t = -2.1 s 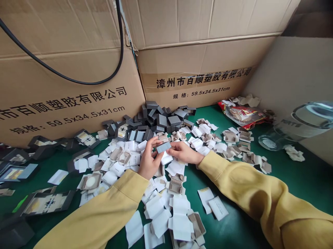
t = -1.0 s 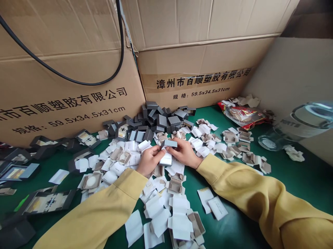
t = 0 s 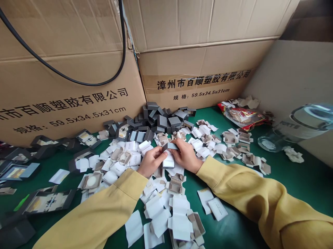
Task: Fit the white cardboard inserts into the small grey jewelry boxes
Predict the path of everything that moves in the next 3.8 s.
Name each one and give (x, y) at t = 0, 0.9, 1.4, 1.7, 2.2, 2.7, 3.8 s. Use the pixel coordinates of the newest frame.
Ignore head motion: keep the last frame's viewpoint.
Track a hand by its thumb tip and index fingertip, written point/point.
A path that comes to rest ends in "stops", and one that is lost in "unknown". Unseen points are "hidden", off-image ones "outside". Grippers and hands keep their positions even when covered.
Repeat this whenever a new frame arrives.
small grey jewelry box: (169, 147) (168, 146) (171, 145) (174, 150) (174, 149) (172, 148) (110, 146)
left hand: (168, 153)/(166, 155) (166, 152)/(164, 156) (166, 154)/(164, 139) (166, 158)/(169, 144) (164, 156)/(167, 145) (163, 156)/(166, 143) (143, 139)/(148, 128)
right hand: (171, 148)/(171, 147) (169, 149)/(167, 142) (171, 148)/(174, 142) (169, 151)/(170, 152) (168, 149)/(170, 147) (168, 152)/(168, 144) (168, 151)/(163, 149)

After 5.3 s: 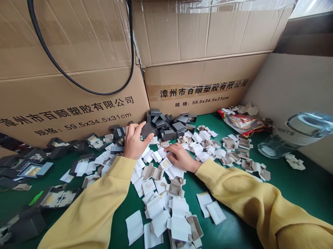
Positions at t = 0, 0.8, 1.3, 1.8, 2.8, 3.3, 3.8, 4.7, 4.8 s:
small grey jewelry box: (147, 130) (161, 152) (159, 160) (160, 157) (165, 155) (164, 156) stops
white cardboard insert: hidden hidden (169, 150) (173, 142) (171, 144) (167, 152) (165, 154) stops
left hand: (152, 134)/(145, 123) (151, 147)/(163, 146) (158, 151)/(162, 145) (157, 150)/(163, 145) (160, 154)/(163, 145) (161, 155)/(162, 147) stops
right hand: (169, 155)/(164, 153) (173, 147)/(174, 137) (169, 151)/(173, 152) (174, 145)/(179, 148) (172, 150)/(178, 154) (168, 156)/(169, 158) (169, 157)/(166, 160) (168, 161)/(166, 160) (168, 161)/(166, 161)

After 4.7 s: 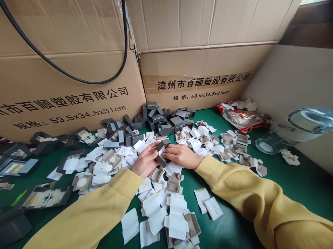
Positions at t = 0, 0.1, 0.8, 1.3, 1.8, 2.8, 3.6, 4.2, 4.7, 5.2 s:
small grey jewelry box: (161, 154) (161, 153) (161, 153) (161, 154) (161, 153) (150, 150) (153, 149) (158, 157) (161, 157) (161, 156)
white cardboard insert: (162, 151) (162, 151) (159, 150) (160, 151) (159, 151) (151, 149) (153, 149) (158, 154) (160, 153) (160, 155)
left hand: (158, 151)/(159, 143) (158, 151)/(159, 143) (156, 149)/(158, 141) (156, 149)/(158, 141) (156, 149)/(158, 140) (148, 145)/(156, 140) (147, 143)/(159, 142) (155, 145)/(159, 141) (156, 148)/(160, 141) (157, 148)/(158, 142)
right hand: (165, 157)/(163, 156) (165, 157)/(163, 157) (170, 153)/(161, 153) (170, 152)/(160, 147) (171, 154)/(160, 149) (167, 154)/(165, 152) (170, 145)/(167, 147) (170, 149)/(168, 139) (172, 148)/(164, 147) (169, 149)/(164, 150)

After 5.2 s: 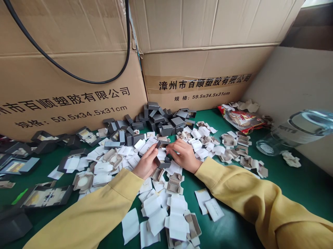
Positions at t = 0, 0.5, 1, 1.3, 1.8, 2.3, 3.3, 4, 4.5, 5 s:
small grey jewelry box: (162, 156) (164, 156) (164, 158) (156, 149) (149, 145) (141, 147) (143, 149) (149, 151) (152, 153) (153, 154)
white cardboard insert: (161, 155) (163, 155) (164, 157) (155, 146) (148, 142) (142, 144) (145, 147) (150, 149) (153, 151) (154, 152)
white folded cardboard insert: hidden hidden hidden (157, 173) (156, 175) (169, 141) (164, 142) (164, 145) stops
left hand: (158, 148)/(159, 142) (159, 150)/(161, 143) (161, 152)/(163, 145) (151, 144)/(155, 137) (143, 141)/(147, 133) (137, 141)/(146, 135) (141, 142)/(148, 136) (147, 143)/(154, 139) (150, 145)/(156, 140) (151, 146)/(156, 142)
right hand: (170, 150)/(165, 150) (170, 147)/(170, 145) (170, 148)/(170, 144) (169, 151)/(169, 149) (163, 182)/(160, 177) (173, 140)/(174, 144) (170, 146)/(171, 134) (168, 151)/(164, 140) (164, 155)/(162, 139) (165, 153)/(163, 142)

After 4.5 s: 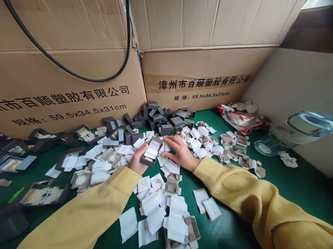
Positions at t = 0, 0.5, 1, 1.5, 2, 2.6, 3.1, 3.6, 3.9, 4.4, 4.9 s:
small grey jewelry box: (151, 152) (152, 153) (148, 152) (147, 150) (150, 151) (149, 146) (155, 147) stops
white cardboard insert: (152, 150) (153, 151) (150, 150) (149, 148) (151, 149) (150, 143) (155, 147) hidden hidden hidden hidden
left hand: (149, 144)/(155, 139) (150, 145)/(155, 141) (148, 143)/(155, 140) (145, 143)/(153, 138) (148, 143)/(155, 139) (146, 141)/(148, 135) (155, 148)/(155, 138) stops
right hand: (163, 154)/(162, 139) (164, 152)/(162, 142) (163, 154)/(161, 142) (165, 152)/(162, 137) (164, 153)/(161, 140) (168, 146)/(169, 131) (169, 147)/(169, 135) (164, 153)/(161, 142) (164, 153)/(162, 141) stops

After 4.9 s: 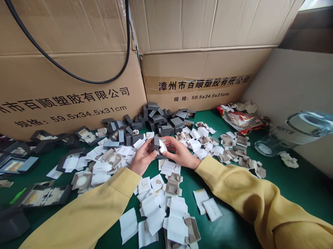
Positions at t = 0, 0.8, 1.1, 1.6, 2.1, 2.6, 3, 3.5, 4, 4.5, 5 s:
white folded cardboard insert: (163, 147) (163, 147) (162, 148) (159, 148) (157, 145) (156, 147) (157, 149) (158, 149) (157, 148) (157, 148) (161, 149)
left hand: (157, 150)/(155, 138) (158, 151)/(156, 138) (156, 149)/(155, 138) (154, 147)/(155, 139) (150, 145)/(153, 139) (151, 146)/(155, 140) (153, 147)/(157, 141) (154, 147)/(156, 141) (154, 147)/(157, 141) (153, 147)/(157, 141) (159, 150)/(158, 140)
right hand: (163, 154)/(161, 139) (164, 155)/(160, 140) (163, 156)/(160, 143) (163, 156)/(160, 152) (162, 160)/(158, 149) (162, 163)/(158, 152) (162, 168)/(159, 158) (162, 164)/(160, 156) (163, 168)/(159, 156) (163, 165)/(161, 153) (161, 154)/(162, 147)

